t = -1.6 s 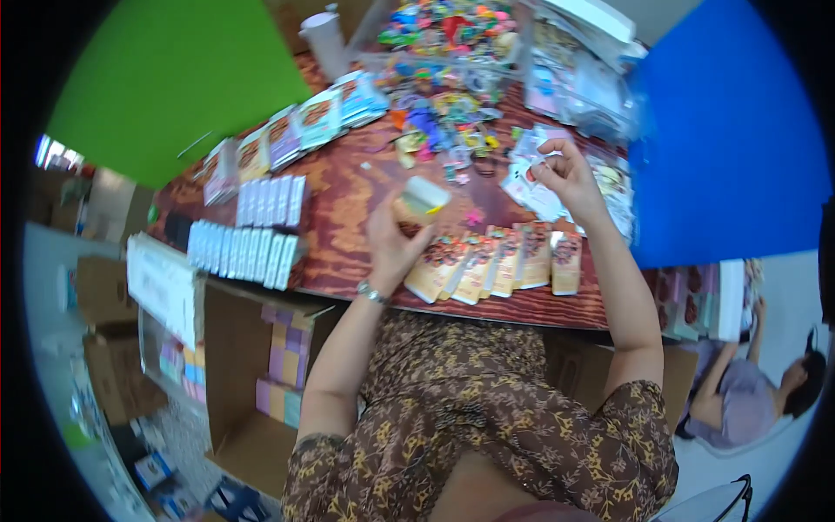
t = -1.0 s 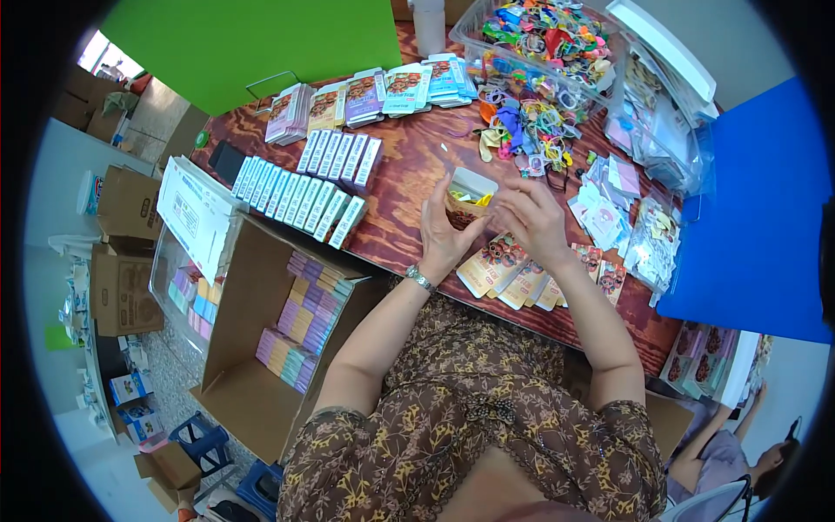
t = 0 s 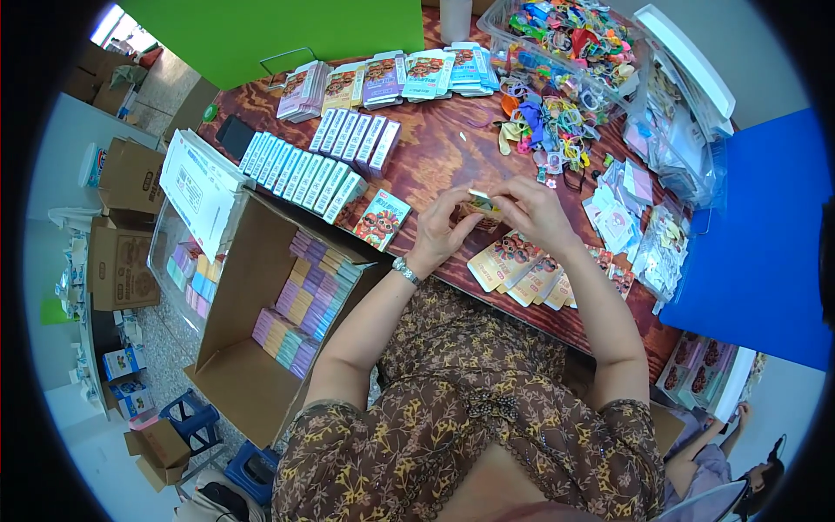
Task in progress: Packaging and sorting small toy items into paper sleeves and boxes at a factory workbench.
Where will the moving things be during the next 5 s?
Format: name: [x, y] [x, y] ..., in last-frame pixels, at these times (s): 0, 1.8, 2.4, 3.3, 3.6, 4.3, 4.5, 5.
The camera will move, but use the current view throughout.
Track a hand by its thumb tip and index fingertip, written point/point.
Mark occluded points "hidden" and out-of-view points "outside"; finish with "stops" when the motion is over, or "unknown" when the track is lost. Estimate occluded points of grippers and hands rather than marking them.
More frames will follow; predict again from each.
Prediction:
left hand: [478, 217]/[470, 193] [499, 228]/[455, 172] [495, 229]/[469, 166] [496, 229]/[469, 165] [498, 229]/[467, 166] [495, 226]/[466, 167] [497, 226]/[475, 169] [497, 227]/[483, 170]
right hand: [496, 207]/[492, 196] [501, 216]/[495, 191] [503, 221]/[494, 205] [512, 219]/[500, 204] stops

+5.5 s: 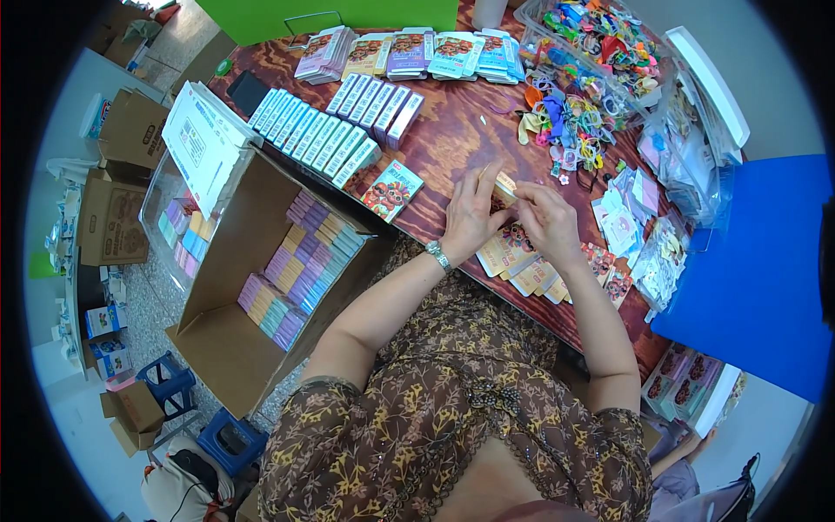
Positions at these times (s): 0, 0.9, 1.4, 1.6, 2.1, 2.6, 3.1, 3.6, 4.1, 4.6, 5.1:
orange printed small box: [504, 192] [491, 192] [487, 191] [485, 189] [475, 195] [395, 172] [395, 166] [384, 178] stops
teal printed small box: [391, 191] [391, 191] [391, 191] [391, 191] [397, 182] [381, 160] [381, 156] [369, 170] stops
orange printed small box: [502, 251] [502, 251] [502, 251] [502, 251] [502, 251] [502, 251] [506, 251] [537, 220] [530, 213] [517, 218] [518, 205]
pale pink card: hidden hidden hidden hidden hidden hidden hidden hidden [616, 226] [620, 220] [539, 197]
left hand: [507, 211]/[499, 158] [501, 214]/[501, 167] [505, 213]/[463, 154] [501, 214]/[458, 155] [404, 205]/[399, 176] [376, 184]/[379, 171] [402, 191]/[405, 160] [508, 255]/[501, 191] [516, 233]/[493, 189] [506, 249]/[491, 188] [515, 221]/[487, 179]
right hand: [521, 205]/[520, 193] [509, 209]/[504, 184] [505, 206]/[498, 183] [503, 205]/[493, 181] [491, 197]/[483, 163] [410, 176]/[404, 153] [520, 264]/[497, 215] [505, 243]/[508, 185] [607, 233]/[629, 215] [633, 219]/[637, 218] [566, 208]/[568, 202]

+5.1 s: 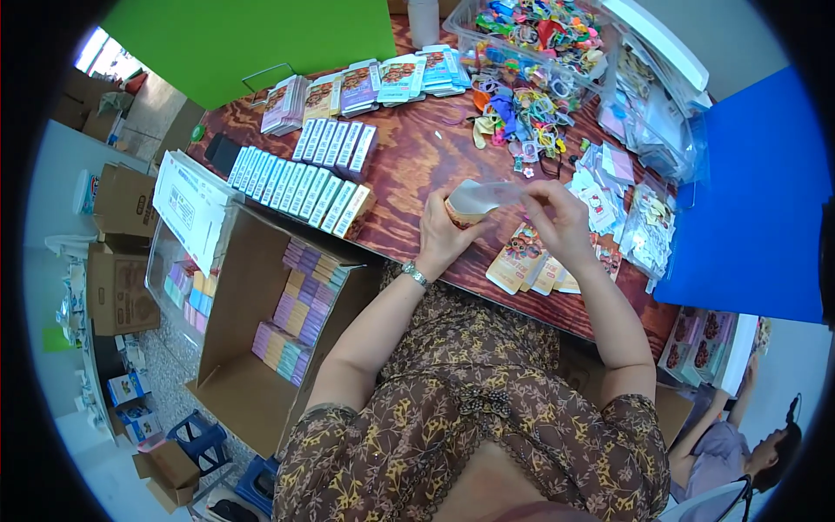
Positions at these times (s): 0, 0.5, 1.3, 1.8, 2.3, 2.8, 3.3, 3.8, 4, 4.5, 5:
orange printed small box: [467, 207] [462, 209] [458, 208] [454, 208] [448, 210] [444, 204] [454, 216] [455, 212] [472, 207] [482, 204] [480, 204]
pale pink card: [497, 196] [469, 206] hidden hidden hidden hidden hidden hidden hidden hidden hidden
hair tie with cream bow: [483, 130] [483, 130] [475, 122] [478, 145] [484, 161] [469, 186] hidden hidden hidden hidden hidden
right hand: [526, 199]/[527, 193] [495, 210]/[489, 197] [477, 137]/[478, 136] [486, 133]/[487, 126] [476, 153]/[478, 142] [474, 174]/[469, 155] [476, 202]/[463, 190] [473, 208]/[466, 199] [481, 219]/[469, 203] [646, 206]/[649, 198] [641, 228]/[644, 220]

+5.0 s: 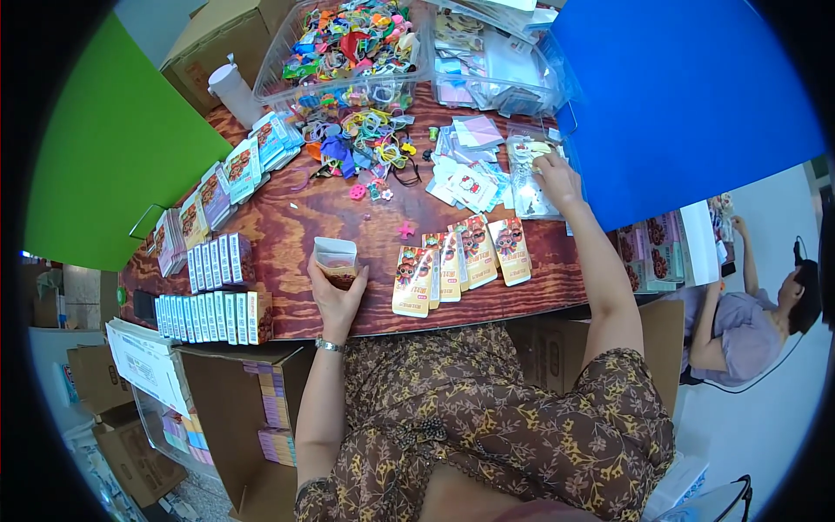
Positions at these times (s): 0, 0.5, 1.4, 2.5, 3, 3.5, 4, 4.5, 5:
orange printed small box: [337, 264] [335, 264] [335, 264] [368, 250] [347, 260] [347, 270] [340, 276] stops
small clear sticker packet: hidden hidden [532, 195] [379, 233] hidden hidden hidden hidden hidden
left hand: [365, 269]/[322, 247] [365, 269]/[324, 248] [364, 270]/[324, 250] [382, 263]/[345, 234] [377, 268]/[315, 251] [343, 280]/[332, 266] [343, 283]/[332, 273] [343, 282]/[326, 273] [347, 287]/[340, 276]
right hand: [536, 176]/[536, 167] [541, 166]/[542, 165] [529, 192]/[535, 189] [396, 227]/[390, 218] [372, 260]/[361, 249] [369, 263]/[355, 261] [358, 275]/[347, 270] [361, 278]/[342, 276] [380, 278]/[352, 274]

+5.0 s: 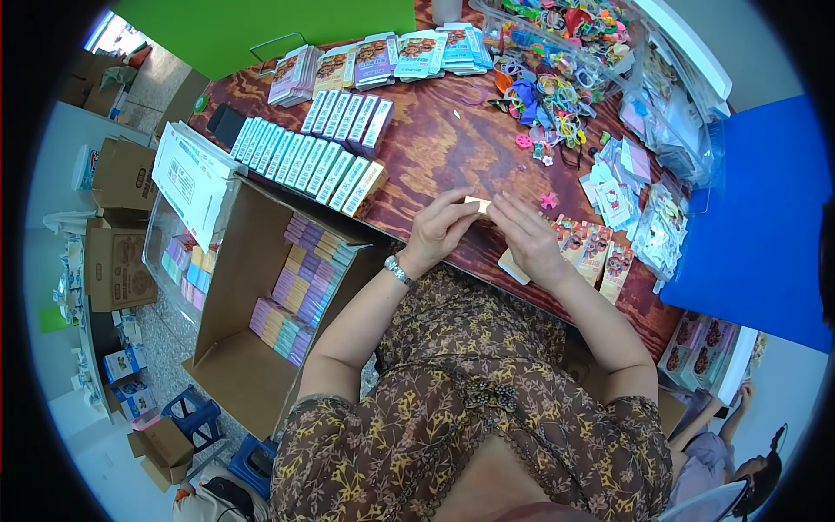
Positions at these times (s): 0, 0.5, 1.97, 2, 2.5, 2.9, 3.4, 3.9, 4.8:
orange printed small box: [478, 207] [430, 200] [385, 203] stops
orange printed small box: [514, 265] [525, 254] [501, 208] [500, 206] [504, 204] [511, 213] [494, 204] stops
Hello Kitty card: [612, 202] [612, 202] [605, 197] [605, 197] [568, 190] [536, 186] [501, 197] stops
yellow plastic bracelet: hidden hidden hidden hidden hidden hidden [573, 136] [573, 136] [577, 156]
left hand: [472, 216]/[476, 203] [425, 196]/[429, 187] [519, 232]/[498, 187] [520, 232]/[499, 187] [522, 226]/[493, 182] [528, 238]/[499, 188] [512, 228]/[483, 182] stops
right hand: [506, 228]/[490, 208] [536, 226]/[530, 195] [599, 203]/[613, 176] [601, 202]/[615, 177] [584, 183]/[589, 164] [555, 179]/[558, 170] [551, 183]/[554, 169] [582, 153]/[590, 137] [581, 165]/[579, 146]

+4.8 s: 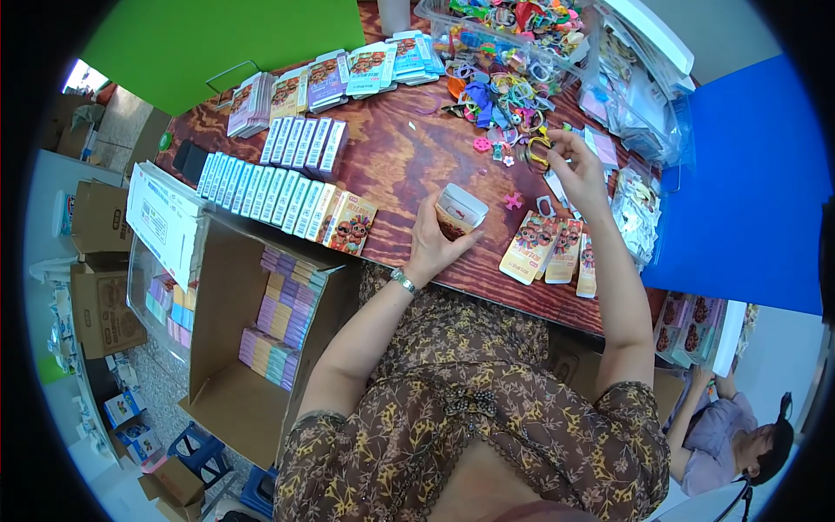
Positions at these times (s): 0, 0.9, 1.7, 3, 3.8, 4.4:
orange printed small box: [458, 213] [459, 212] [458, 211] [469, 213] [451, 208] [436, 213]
black hair tie: [538, 153] [505, 200] [508, 192] [471, 203] hidden hidden
small pink toy: [513, 201] [502, 184] hidden hidden hidden hidden
left hand: [478, 235]/[444, 192] [479, 233]/[444, 189] [479, 231]/[442, 188] [478, 234]/[455, 191] [474, 226]/[442, 183] [458, 224]/[436, 194]
right hand: [542, 160]/[539, 141] [503, 204]/[508, 194] [510, 201]/[512, 181] [477, 207]/[482, 194] [626, 175]/[628, 168] [638, 210]/[640, 206]

